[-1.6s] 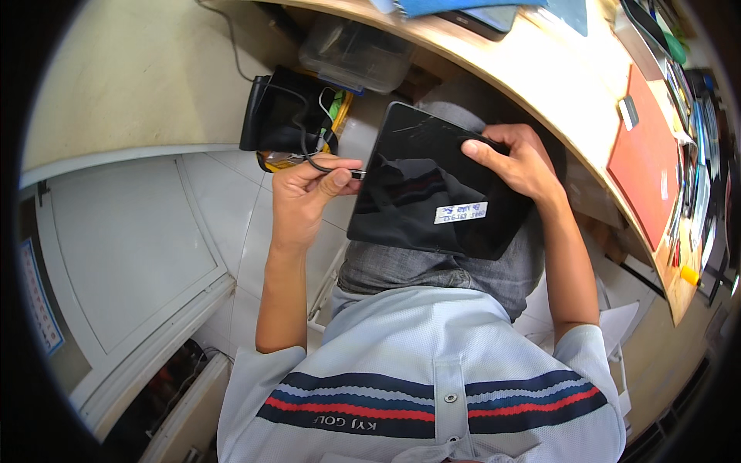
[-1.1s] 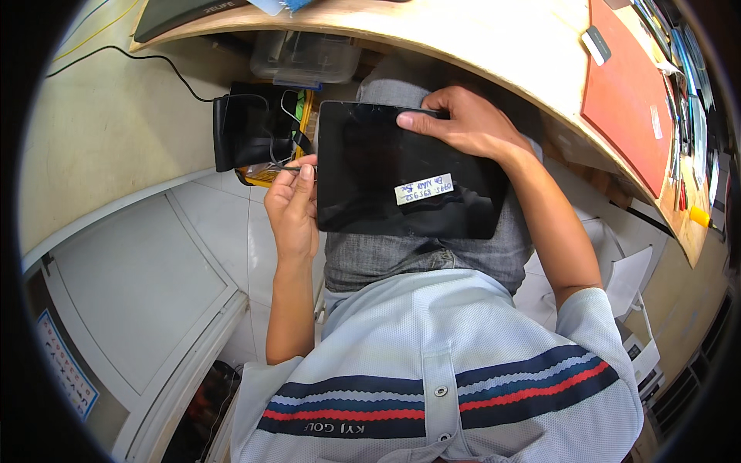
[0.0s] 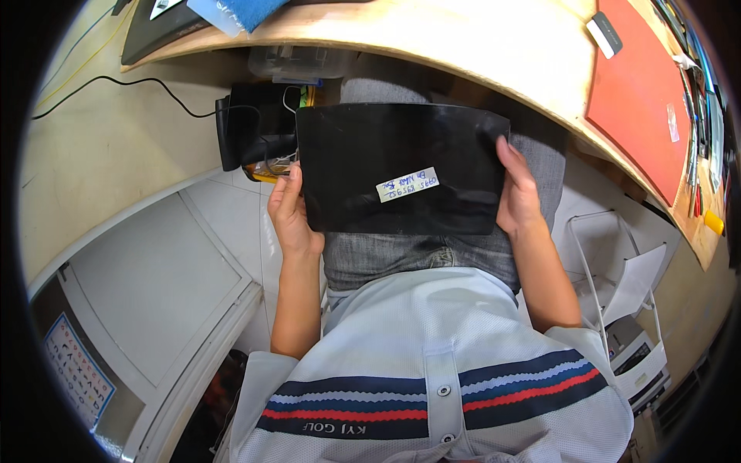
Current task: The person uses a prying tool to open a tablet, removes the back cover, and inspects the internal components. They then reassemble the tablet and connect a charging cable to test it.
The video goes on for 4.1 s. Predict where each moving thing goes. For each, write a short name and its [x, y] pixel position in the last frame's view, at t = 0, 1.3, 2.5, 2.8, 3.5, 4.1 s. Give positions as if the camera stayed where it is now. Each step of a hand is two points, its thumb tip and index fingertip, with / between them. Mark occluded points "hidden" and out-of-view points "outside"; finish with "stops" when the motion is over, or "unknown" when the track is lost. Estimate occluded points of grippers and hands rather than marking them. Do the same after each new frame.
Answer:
black tablet: [403, 169] [406, 146] [396, 143] stops
black charging cable: [281, 161] [284, 153] [283, 154] [295, 153] [294, 151] [286, 151]
left hand: [292, 165]/[305, 156] [297, 153]/[308, 141] [269, 157]/[302, 139] [283, 154]/[310, 143] [295, 150]/[317, 138] [280, 151]/[304, 138]
right hand: [508, 134]/[481, 126] [518, 119]/[481, 117] [501, 117]/[472, 128] [504, 123]/[487, 127] [496, 123]/[483, 123] [486, 123]/[469, 126]

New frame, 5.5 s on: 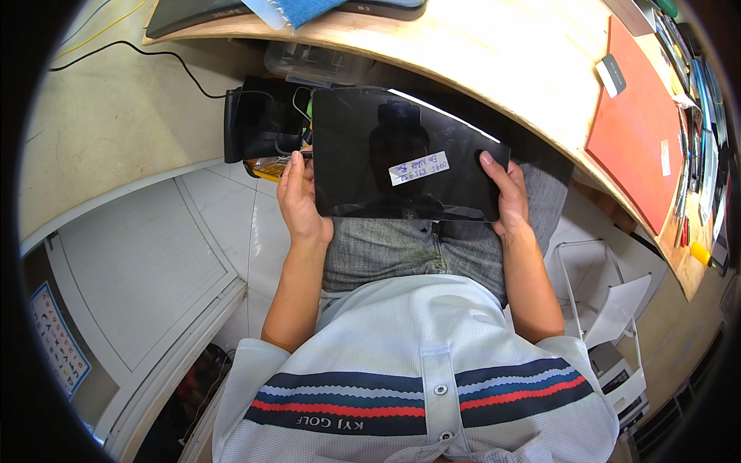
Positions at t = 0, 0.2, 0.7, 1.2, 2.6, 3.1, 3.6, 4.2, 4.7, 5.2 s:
white handwritten sticker: [418, 168] [418, 168] [418, 168] [418, 173] [421, 172] [423, 171] [426, 173] [422, 170] [395, 118] [375, 149]
left hand: [292, 152]/[315, 145] [292, 155]/[314, 148] [361, 201]/[360, 192] [368, 199]/[377, 182] [370, 195]/[375, 185] [372, 193]/[376, 189] [373, 186]/[378, 182] [384, 181]/[385, 172] [342, 140]/[349, 136] [358, 185]/[366, 168]
right hand: [484, 154]/[470, 153] [482, 155]/[470, 153] [491, 178]/[470, 165] [484, 189]/[462, 174] [471, 188]/[461, 168] [472, 188]/[460, 167] [472, 184]/[462, 167] [473, 177]/[465, 162] stops

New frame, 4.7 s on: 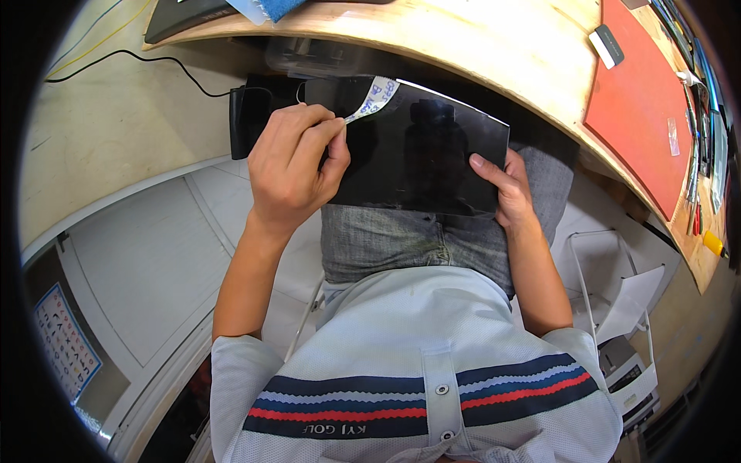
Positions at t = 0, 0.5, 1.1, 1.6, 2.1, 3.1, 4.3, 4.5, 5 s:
black tablet: [408, 146] [408, 147] [406, 147] [407, 145] [396, 183] [455, 186] [485, 166] [482, 169] [476, 170]
black charging cable: [292, 149] [292, 149] [292, 149] [292, 149] [240, 160] [322, 173] [382, 146] [376, 152] [359, 148]
white handwritten sticker: [374, 100] [364, 134] [361, 139] [426, 165] stops
left hand: [334, 128]/[338, 123] [356, 174]/[363, 157] [382, 248]/[364, 168] [289, 156]/[269, 135] [288, 191]/[270, 167] [347, 168]/[343, 133] [380, 107]/[379, 101] [389, 87]/[389, 89] [383, 104]/[384, 94]
right hand: [472, 159]/[464, 145] [473, 160]/[465, 146] [472, 161]/[465, 146] [467, 164]/[461, 150] [467, 215]/[466, 188] [521, 196]/[520, 169] [567, 160]/[561, 176] [561, 163]/[554, 175] [545, 178]/[542, 167]

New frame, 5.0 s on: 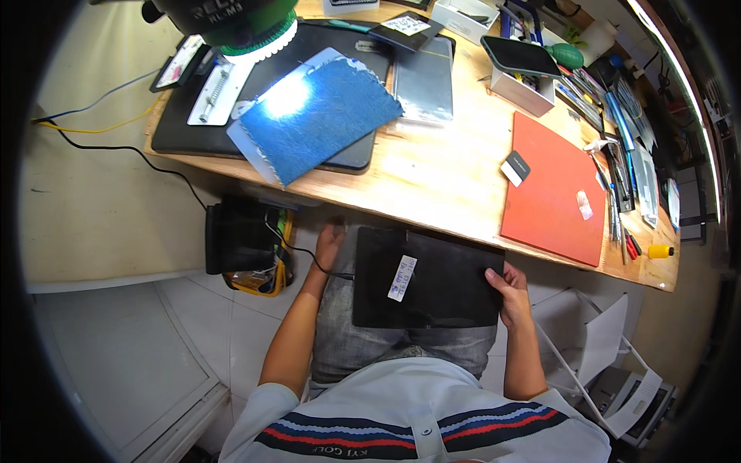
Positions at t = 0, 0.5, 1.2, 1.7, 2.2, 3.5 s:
black tablet: [427, 279] [427, 280] [433, 316] [337, 214] [288, 160] [302, 147]
black charging cable: [325, 270] [292, 258] [285, 322] [255, 303] [234, 257] hidden
left hand: [344, 230]/[343, 220] [287, 267]/[286, 271] [295, 313]/[285, 308] [237, 273]/[243, 278] [212, 228]/[219, 232] [215, 314]/[182, 278]
right hand: [485, 272]/[481, 264] [465, 272]/[460, 253] [470, 290]/[451, 267] [354, 112]/[363, 95] [333, 71]/[337, 59] [611, 114]/[599, 118]

